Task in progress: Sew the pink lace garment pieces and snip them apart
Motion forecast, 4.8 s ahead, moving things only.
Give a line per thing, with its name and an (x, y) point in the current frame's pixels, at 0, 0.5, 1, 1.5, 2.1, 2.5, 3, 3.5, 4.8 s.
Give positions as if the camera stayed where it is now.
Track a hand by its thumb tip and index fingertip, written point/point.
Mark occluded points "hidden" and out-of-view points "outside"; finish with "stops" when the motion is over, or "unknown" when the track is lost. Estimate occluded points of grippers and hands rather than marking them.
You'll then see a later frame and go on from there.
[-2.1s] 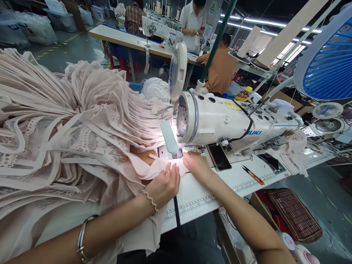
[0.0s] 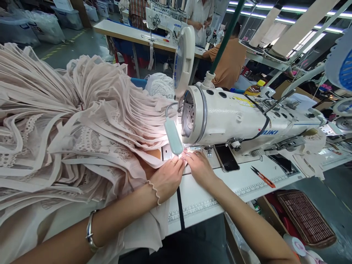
pink lace garment piece: (161, 164) (159, 164) (157, 162) (157, 161) (178, 169) stops
left hand: (179, 169)/(185, 161) (178, 168)/(185, 160) (176, 167)/(184, 158) (176, 165)/(184, 157) (173, 159)/(178, 157) (177, 159)/(179, 155) (176, 163)/(175, 167) (177, 162)/(177, 165) (170, 164)/(179, 161)
right hand: (190, 159)/(180, 155) (192, 159)/(180, 154) (192, 160)/(181, 155) (192, 159)/(181, 154) (193, 161)/(179, 156) (194, 160)/(182, 155) (184, 162)/(184, 167) (186, 161)/(184, 164) (192, 164)/(180, 166)

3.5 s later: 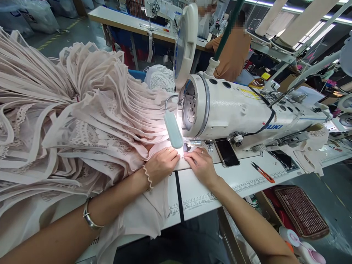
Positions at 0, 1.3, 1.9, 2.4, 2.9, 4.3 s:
left hand: (177, 157)/(177, 160) (170, 158)/(179, 156) (173, 153)/(179, 153) (173, 150)/(176, 146) (171, 151)/(171, 154) (172, 146)/(175, 147)
right hand: (186, 156)/(184, 158) (192, 159)/(180, 161) (193, 159)/(181, 154) (193, 156)/(180, 150) (192, 151)/(186, 148) (193, 154)/(181, 148)

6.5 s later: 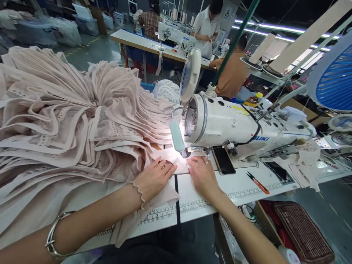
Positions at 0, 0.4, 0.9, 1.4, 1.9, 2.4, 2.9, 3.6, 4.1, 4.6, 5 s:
pink lace garment piece: (172, 160) (177, 161) (174, 159) (173, 164) (163, 159) (162, 159) (160, 158) (159, 159) (158, 158) (157, 158) (179, 166)
left hand: (168, 171)/(177, 168) (171, 167)/(184, 166) (176, 166)/(180, 162) (169, 159)/(178, 154) (174, 170)/(183, 164) (177, 168)/(184, 163) (179, 167)/(184, 165) (177, 169)/(185, 162) (176, 166)/(184, 160) (177, 164)/(183, 157) (173, 158)/(175, 163)
right hand: (192, 166)/(188, 160) (195, 161)/(193, 164) (200, 162)/(194, 159) (187, 162)/(187, 163) (188, 160)/(186, 163) (187, 167)/(182, 158) (188, 161)/(181, 156) (193, 160)/(181, 154) stops

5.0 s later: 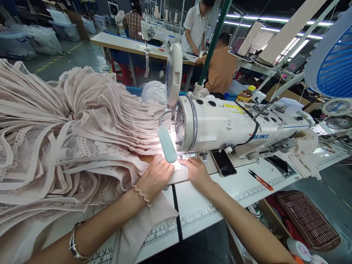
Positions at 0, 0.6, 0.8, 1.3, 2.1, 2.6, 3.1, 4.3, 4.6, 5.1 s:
left hand: (168, 167)/(171, 171) (171, 164)/(174, 164) (172, 166)/(174, 164) (174, 170)/(172, 174) (172, 172)/(176, 174) (166, 171)/(174, 171) (166, 168)/(174, 169) (168, 160)/(169, 165) (175, 165)/(172, 157) (175, 166)/(172, 159)
right hand: (190, 165)/(176, 162) (190, 167)/(177, 161) (190, 166)/(178, 162) (181, 169)/(180, 174) (188, 172)/(177, 172) (189, 170)/(178, 173) (189, 171)/(177, 168) (188, 162)/(181, 158) (188, 164)/(181, 164) (191, 165)/(178, 160)

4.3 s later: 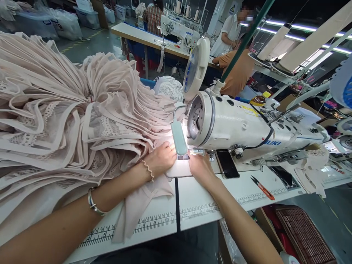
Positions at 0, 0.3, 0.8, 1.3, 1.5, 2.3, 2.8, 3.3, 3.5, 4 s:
pink lace garment piece: (178, 169) (179, 169) (179, 169) (179, 170) (180, 170) (180, 169) (170, 168) hidden hidden hidden
pink lace garment piece: hidden hidden hidden hidden hidden hidden hidden (168, 165) (175, 168) (184, 167)
left hand: (174, 153)/(174, 159) (180, 160)/(177, 152) (180, 160)/(178, 154) (180, 160)/(178, 152) (180, 160)/(179, 152) (180, 160)/(178, 152) (169, 138)/(174, 136) (159, 186)/(164, 185) (166, 173)/(179, 166) (174, 173)/(180, 170)
right hand: (192, 159)/(186, 155) (192, 161)/(185, 160) (195, 162)/(183, 155) (193, 163)/(183, 156) (193, 162)/(182, 156) (194, 164)/(181, 158) (181, 163)/(181, 158) (185, 169)/(185, 170) (187, 168)/(188, 169) (208, 158)/(204, 153)

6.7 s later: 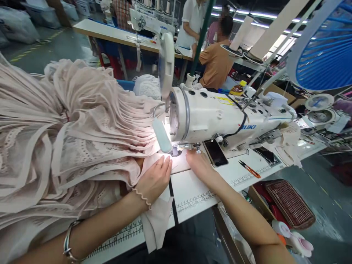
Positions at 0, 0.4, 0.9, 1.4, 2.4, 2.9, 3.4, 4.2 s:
pink lace garment piece: (168, 163) (163, 164) (156, 161) (154, 161) (157, 161) (159, 160) (161, 159) (170, 167)
left hand: (167, 169)/(172, 160) (160, 166)/(171, 158) (168, 172)/(175, 163) (169, 167)/(173, 163) (171, 166)/(176, 160) (170, 164)/(175, 158) (169, 162)/(175, 157) (164, 158)/(169, 158)
right hand: (188, 155)/(185, 154) (178, 159)/(178, 160) (179, 159)/(178, 160) (175, 166)/(170, 159) (184, 158)/(171, 153) stops

